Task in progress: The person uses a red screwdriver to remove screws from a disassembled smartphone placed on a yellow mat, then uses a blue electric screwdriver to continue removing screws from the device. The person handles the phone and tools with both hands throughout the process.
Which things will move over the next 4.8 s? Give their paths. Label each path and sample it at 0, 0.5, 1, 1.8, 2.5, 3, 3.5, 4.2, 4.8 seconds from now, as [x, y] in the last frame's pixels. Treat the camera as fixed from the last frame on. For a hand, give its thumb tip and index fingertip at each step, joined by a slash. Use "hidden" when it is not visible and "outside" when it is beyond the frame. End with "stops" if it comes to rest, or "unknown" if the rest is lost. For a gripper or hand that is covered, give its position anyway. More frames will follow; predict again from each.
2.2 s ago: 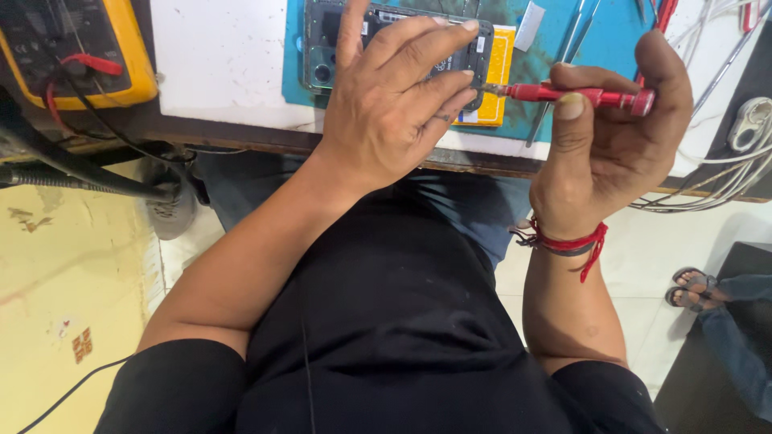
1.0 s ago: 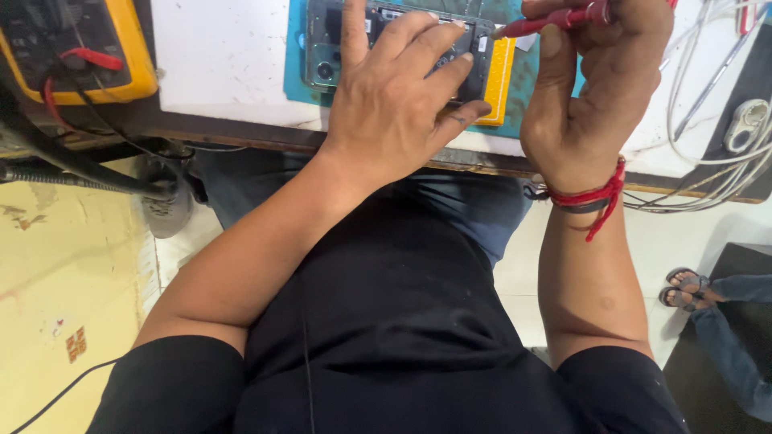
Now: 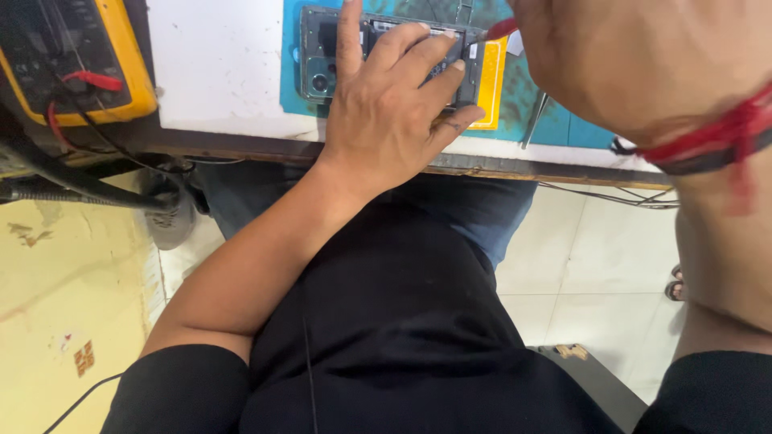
red screwdriver: [507, 27] [527, 11] [552, 29] [587, 54] [527, 102] [546, 85] [550, 89] [550, 89] [545, 85]
left hand: [465, 110]/[451, 70] [465, 112]/[450, 73] [476, 119]/[458, 76] [461, 103]/[454, 67] [442, 102]/[438, 97] [446, 104]/[444, 96] [448, 104]/[445, 96] [447, 104]/[445, 96] [453, 107]/[445, 98]
right hand: [522, 3]/[525, 7] [530, 9]/[545, 13] outside [607, 62]/[669, 31] [530, 111]/[584, 77] [559, 88]/[619, 49] [567, 93]/[626, 56] [565, 90]/[630, 57] [559, 87]/[621, 48]

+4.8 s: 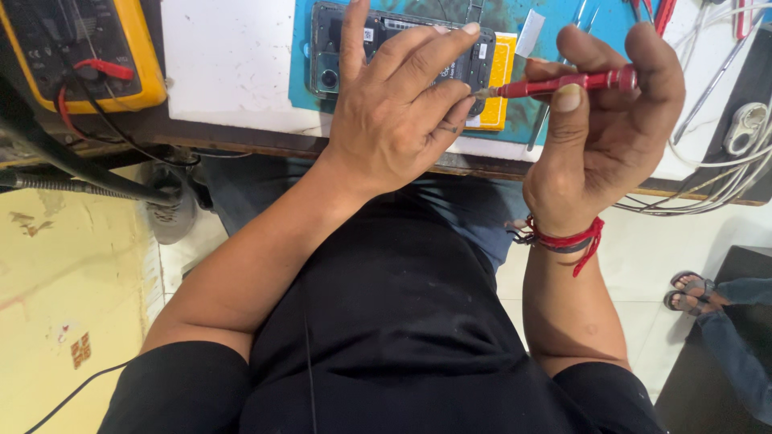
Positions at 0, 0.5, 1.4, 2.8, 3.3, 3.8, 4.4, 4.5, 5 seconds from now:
red screwdriver: [555, 86] [562, 16] [560, 0] hidden hidden hidden [552, 60] [552, 60] [545, 69]
left hand: [460, 105]/[452, 97] [469, 115]/[455, 76] [467, 114]/[455, 77] [469, 117]/[460, 78] [469, 118]/[462, 74] [462, 95]/[441, 74] [447, 79]/[436, 67] [447, 81]/[438, 68] [441, 87]/[440, 71]
right hand: [569, 89]/[634, 51] [572, 17]/outside [563, 12]/outside unknown

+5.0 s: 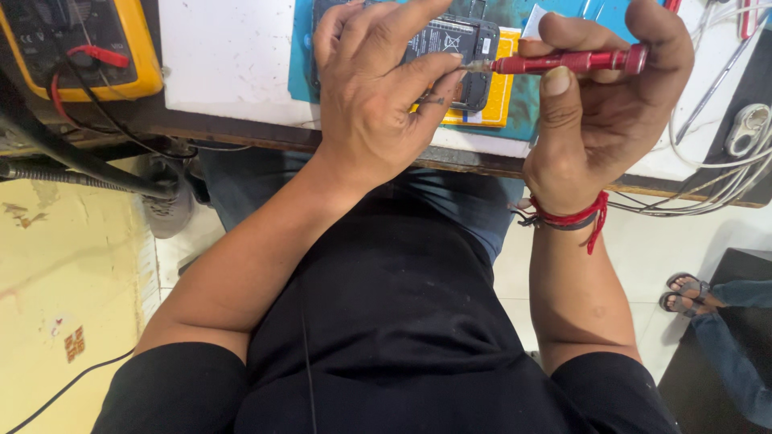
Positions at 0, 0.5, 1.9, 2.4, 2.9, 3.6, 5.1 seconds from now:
red screwdriver: [557, 63] [545, 70] [519, 112] [518, 111] hidden hidden hidden
disassembled smartphone: [405, 54] [405, 54] [405, 54] [405, 54] [405, 54] [405, 54] [455, 85]
left hand: [449, 80]/[449, 63] [453, 87]/[454, 69] [477, 128]/[482, 22] [481, 125]/[488, 23] [483, 122]/[492, 27] [488, 126]/[488, 34] [440, 71]/outside
right hand: [551, 68]/[632, 23] [532, 80]/[607, 41] [501, 106]/[534, 90] [511, 109]/[564, 115] [510, 110]/[546, 105] [514, 108]/[562, 111] outside

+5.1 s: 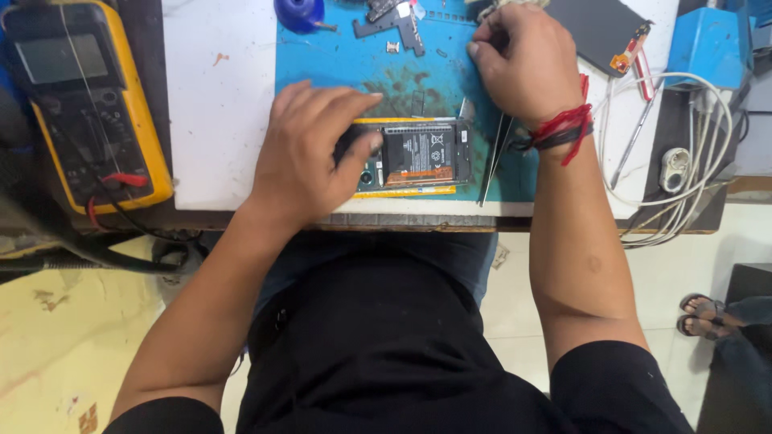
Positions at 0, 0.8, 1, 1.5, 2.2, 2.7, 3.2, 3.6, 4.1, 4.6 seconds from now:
small SIM card tray: hidden hidden hidden hidden hidden [467, 83] [447, 160] [438, 164] [434, 166] [432, 173]
left hand: [380, 146]/[375, 98] [408, 113]/[408, 90] [406, 100]/[408, 85] [379, 90]/[380, 88] [383, 86]/[385, 79] [454, 87]/[454, 84] [440, 154]/[439, 158] [434, 147]/[429, 155] [432, 152]/[421, 164] [434, 158]/[424, 167]
right hand: [475, 48]/[483, 40] [517, 141]/[525, 128] [501, 143]/[509, 130] [497, 149]/[504, 135] [503, 157]/[505, 140] [496, 165]/[509, 140] [460, 176]/[476, 146] [450, 177]/[466, 152] [445, 178]/[462, 145] [437, 183]/[453, 134]

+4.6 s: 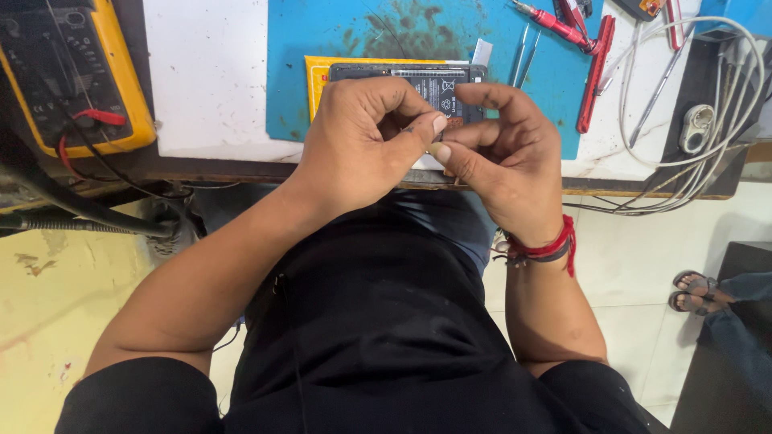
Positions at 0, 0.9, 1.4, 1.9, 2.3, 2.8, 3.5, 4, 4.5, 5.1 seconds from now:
disassembled smartphone: [409, 102] [409, 108] [424, 109] [342, 72] [331, 93] [317, 97] [301, 93] [406, 82] [381, 113] [400, 119]
blue electric screwdriver: hidden hidden hidden hidden [644, 85] [644, 85] [644, 85] [644, 85] [701, 79] [521, 174]
small SIM card tray: [438, 137] [495, 130] [538, 138] [469, 147] [443, 142] [434, 133] hidden hidden hidden hidden
left hand: [441, 121]/[429, 131] [415, 155]/[407, 75] [402, 150]/[398, 109] [365, 114]/[371, 83] [364, 138]/[363, 103] [366, 143]/[356, 118] [354, 145]/[341, 119] [380, 142]/[394, 104] [399, 165]/[384, 79] [393, 170]/[365, 87]
right hand: [443, 149]/[463, 93] [484, 145]/[501, 111] [534, 151]/[558, 129] [472, 161]/[494, 132] [444, 155]/[463, 131] [430, 142]/[454, 120] [397, 185]/[405, 146] [474, 168]/[491, 119] [660, 99]/[703, 64] [490, 179]/[532, 153]

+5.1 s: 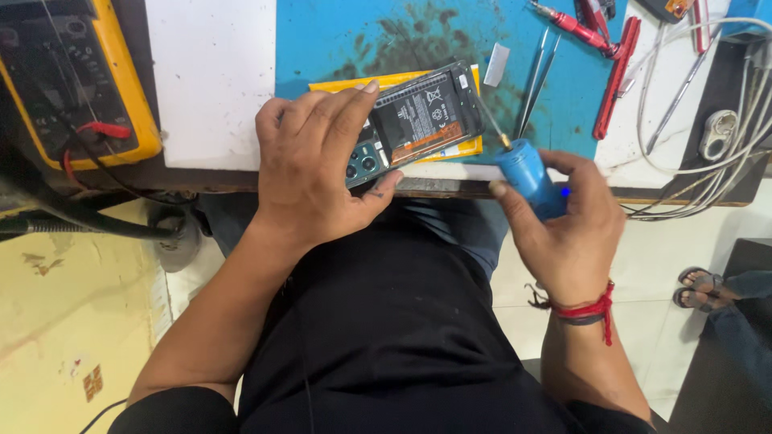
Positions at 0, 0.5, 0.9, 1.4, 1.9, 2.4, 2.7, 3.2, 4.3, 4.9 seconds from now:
blue electric screwdriver: [533, 181] [539, 170] [535, 167] [534, 166] [520, 178] [401, 204] [400, 223] [432, 235] [422, 245] [386, 238]
left hand: [398, 174]/[371, 88] [401, 173]/[369, 100] [403, 171]/[374, 107] [402, 173]/[377, 122] [402, 170]/[376, 115] [426, 200]/[412, 126] [421, 214]/[417, 149] [454, 228]/[458, 204] [440, 223]/[457, 204] [399, 218]/[428, 197]
right hand: [500, 184]/[545, 159] [511, 171]/[547, 156] [516, 168]/[549, 150] [511, 170]/[543, 149] [487, 175]/[532, 153] [471, 203]/[479, 170] [597, 112]/[617, 97] [506, 162]/[495, 152] [511, 142]/[491, 134] outside

